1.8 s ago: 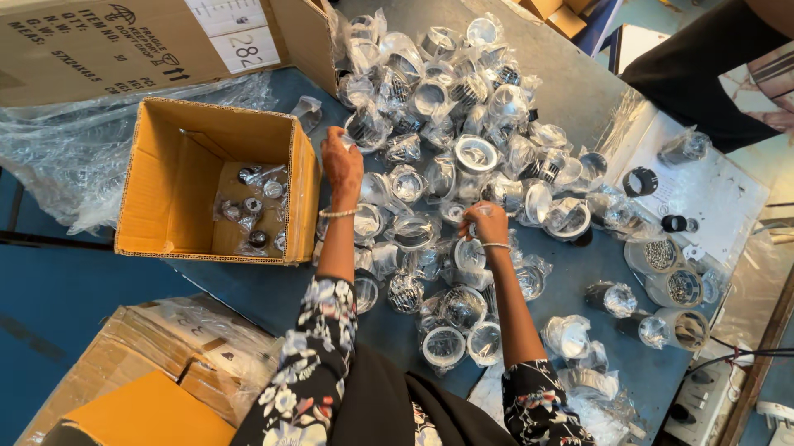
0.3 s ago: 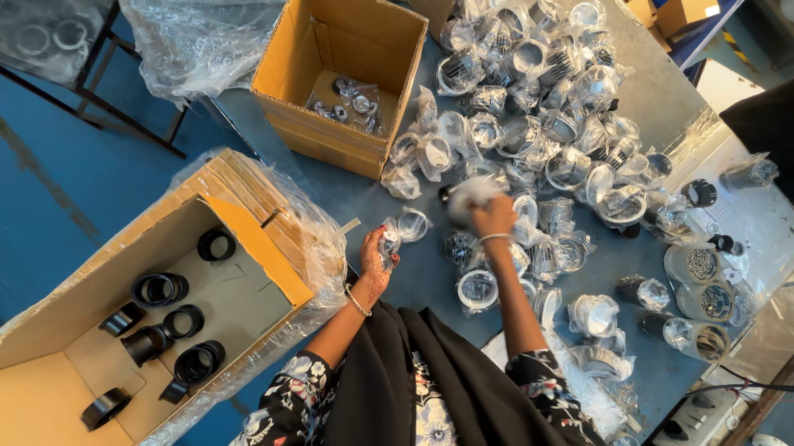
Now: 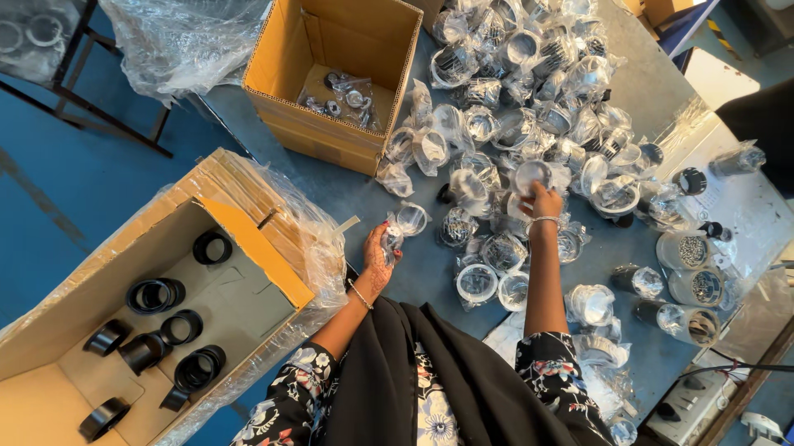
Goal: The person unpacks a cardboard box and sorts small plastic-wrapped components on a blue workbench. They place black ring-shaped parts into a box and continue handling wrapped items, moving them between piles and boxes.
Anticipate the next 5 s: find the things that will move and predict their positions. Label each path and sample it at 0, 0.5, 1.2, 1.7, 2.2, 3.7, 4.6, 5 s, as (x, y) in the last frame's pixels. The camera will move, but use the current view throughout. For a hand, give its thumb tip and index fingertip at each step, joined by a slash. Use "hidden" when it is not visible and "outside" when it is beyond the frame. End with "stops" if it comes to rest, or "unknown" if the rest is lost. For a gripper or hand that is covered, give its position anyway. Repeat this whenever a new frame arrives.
black plastic ring: (445, 193) (403, 209) (305, 245) (183, 267) stops
small bagged white and metal parts: (392, 239) (390, 235) (411, 216) (433, 195) (328, 59) hidden hidden hidden
wrapped white-rimmed housing: (476, 282) (476, 282) (476, 282) (476, 282) (476, 282) (481, 308) (425, 288) (423, 284)
bagged white rings: (600, 348) (600, 348) (600, 348) (600, 348) (600, 348) (600, 348) (599, 337) (598, 250)
left hand: (385, 220)/(384, 225) (381, 219)/(383, 223) (389, 217)/(395, 218) (420, 170)/(426, 168) (305, 27)/(288, 18) (479, 304)/(503, 293) (423, 283)/(435, 253) (418, 278)/(427, 250)
right hand: (531, 172)/(540, 174) (433, 200)/(442, 163) (293, 257)/(271, 231) (501, 189)/(489, 177) (536, 277)/(529, 274) (516, 318)/(513, 302) (572, 333)/(605, 325) (568, 245)/(600, 230)

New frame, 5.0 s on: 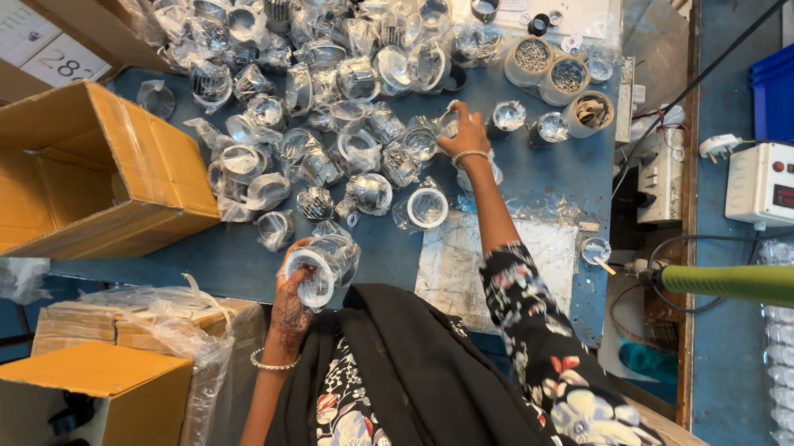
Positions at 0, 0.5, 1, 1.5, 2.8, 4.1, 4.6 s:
wrapped white-rimmed housing: (318, 271) (318, 268) (319, 264) (351, 243) (509, 272) stops
wrapped white trim ring: (427, 207) (427, 207) (427, 207) (420, 199) (467, 239) stops
black heat sink with reflector: (368, 193) (368, 193) (368, 193) (368, 193) (365, 191) (331, 240) (335, 246)
white round bezel: hidden hidden hidden hidden (366, 186) (394, 196) (527, 224)
left hand: (313, 269)/(309, 241) (314, 266)/(314, 240) (309, 256)/(315, 243) (345, 232)/(354, 223) (369, 194)/(345, 169) (350, 246)/(317, 219) (352, 257)/(327, 231)
right hand: (438, 137)/(452, 103) (421, 155)/(416, 151) (424, 193)/(429, 181) (407, 217)/(409, 201) (371, 211)/(371, 190) (399, 216)/(405, 205) (512, 223)/(522, 217)

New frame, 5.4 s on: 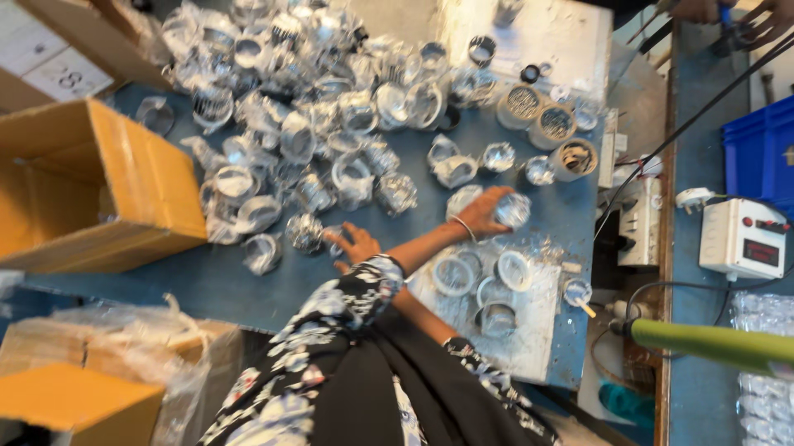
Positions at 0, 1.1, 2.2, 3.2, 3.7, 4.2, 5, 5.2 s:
black heat sink with reflector: (512, 209) (510, 187) stops
black finned heat sink: (305, 232) (305, 232) (300, 229) (542, 202) stops
wrapped finned heat sink: (396, 193) (396, 193) (396, 193) (398, 188) (416, 182) (497, 233) (502, 220) (502, 220)
wrapped white cup: (464, 202) (464, 202) (464, 202) (464, 202) (451, 205) (431, 208) stops
tiny bagged white part: (333, 239) (373, 236) hidden hidden hidden hidden hidden hidden
left hand: (522, 232)/(525, 181) (358, 232)/(360, 230) (288, 232)/(281, 226) (414, 213)/(408, 182) (415, 179)/(409, 164) (499, 228)/(491, 210) (356, 220)/(348, 204) (353, 218)/(345, 202)
right hand: (332, 263)/(319, 227) (373, 220)/(368, 215) (294, 244)/(291, 209) (527, 185)/(551, 196) (436, 216)/(448, 197) (420, 223)/(429, 203) (391, 157)/(393, 124) (367, 169)/(370, 135)

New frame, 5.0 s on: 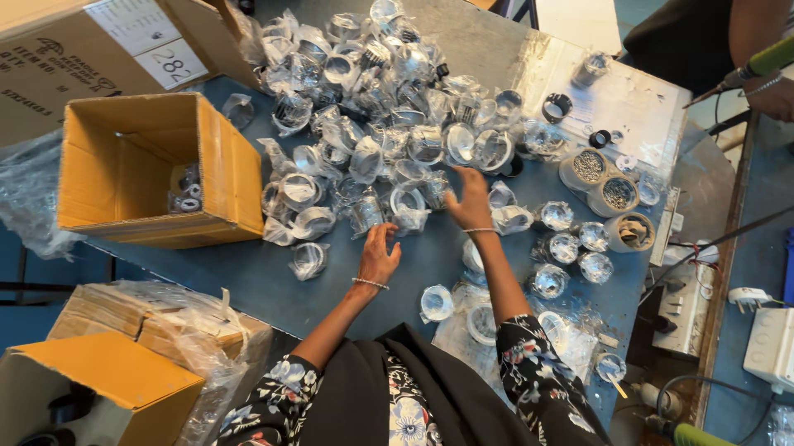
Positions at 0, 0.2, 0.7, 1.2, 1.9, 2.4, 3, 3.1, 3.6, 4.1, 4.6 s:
wrapped finned heat sink: (434, 190) (432, 188) (553, 168) (555, 179) stops
wrapped grey ring: (308, 260) (308, 260) (308, 260) (308, 260) (308, 260) (308, 260) (308, 260) (308, 260) (317, 252) (387, 276) (434, 295)
white ring with clear lens: (408, 201) (408, 201) (406, 209) (432, 216) (514, 342) (508, 351) stops
small clear plastic packet: hidden hidden hidden hidden (438, 226) (405, 229) (132, 164) hidden hidden hidden hidden
left hand: (400, 245)/(395, 227) (397, 243)/(393, 225) (409, 200)/(402, 197) (425, 222)/(422, 203) (416, 206)/(416, 201) (398, 223)/(393, 210) (140, 140)/(71, 154) (177, 159)/(144, 155) (335, 263)/(313, 234) (391, 274)/(392, 269) (321, 235)/(289, 209)
right hand: (446, 191)/(455, 161) (420, 197)/(430, 166) (530, 158)/(552, 177) (470, 223)/(476, 194) (534, 335)/(537, 313) (403, 249)/(412, 209) (425, 277)/(427, 269) (422, 281)/(424, 274) (407, 287)/(408, 277) (405, 277)/(409, 264) (447, 283)/(448, 270)

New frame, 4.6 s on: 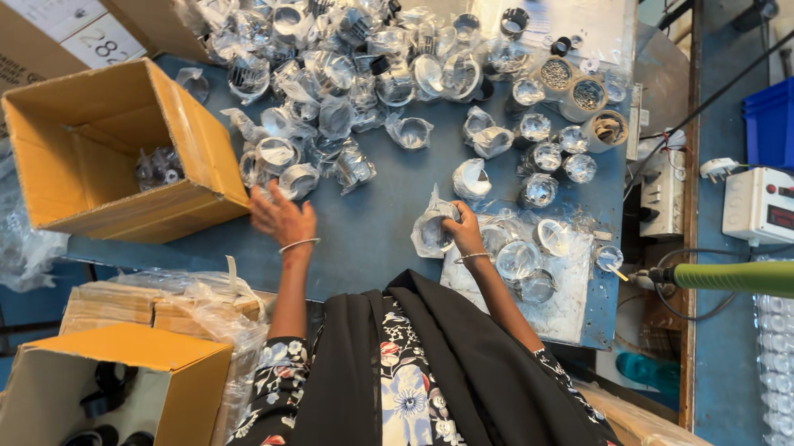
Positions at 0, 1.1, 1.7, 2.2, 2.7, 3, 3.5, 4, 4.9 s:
small wrapped white ring: (409, 131) (405, 129) (421, 148) (495, 115) hidden hidden hidden hidden hidden
clear-bagged white rings: (298, 181) (305, 186) (356, 160) (463, 127) (469, 126) hidden hidden hidden hidden
small black ring: hidden hidden hidden hidden hidden hidden (375, 130) (343, 163) hidden
left hand: (308, 203)/(270, 181) (312, 191)/(279, 194) (348, 171)/(357, 177) (456, 132)/(455, 115) (456, 141)/(454, 113) (484, 166)/(476, 128) (361, 174)/(355, 163) (354, 157)/(342, 144) (153, 419)/(107, 421)
right hand: (442, 220)/(441, 208) (395, 162)/(397, 131) (427, 164)/(420, 138) (505, 129)/(500, 105) (479, 69)/(481, 62) (382, 97)/(381, 69) (378, 134)/(378, 123) (353, 178)/(351, 155) (340, 168)/(352, 137)

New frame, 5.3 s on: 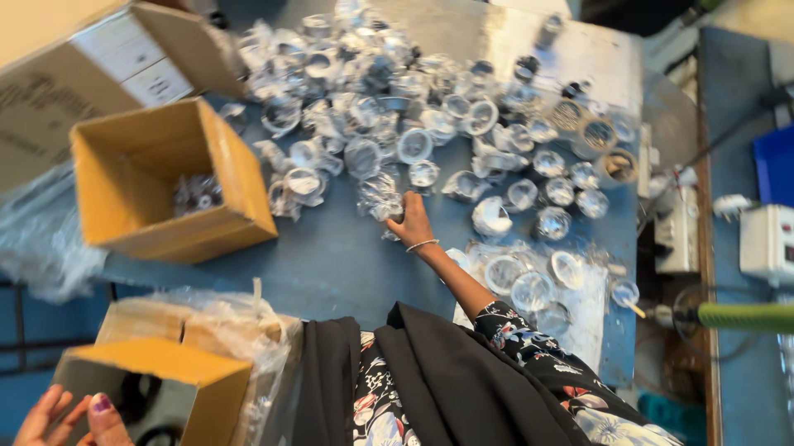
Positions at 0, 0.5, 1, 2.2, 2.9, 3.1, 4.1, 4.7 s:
wrapped shiny reflector: hidden hidden hidden (379, 250) (390, 254) (388, 252) (402, 257) (387, 256)
left hand: (82, 374)/(42, 373) (249, 280)/(237, 257) (263, 280)/(253, 261) (378, 250)/(376, 236) (382, 251)/(384, 236) (377, 253)/(385, 237) (397, 251)/(409, 239) (383, 246)/(382, 236)
right hand: (384, 217)/(402, 199) (400, 215)/(419, 170) (402, 200)/(425, 172) (380, 273)/(387, 226) (413, 243)/(416, 257) (420, 242)/(420, 259) (428, 255)/(432, 250) (401, 248)/(396, 259)

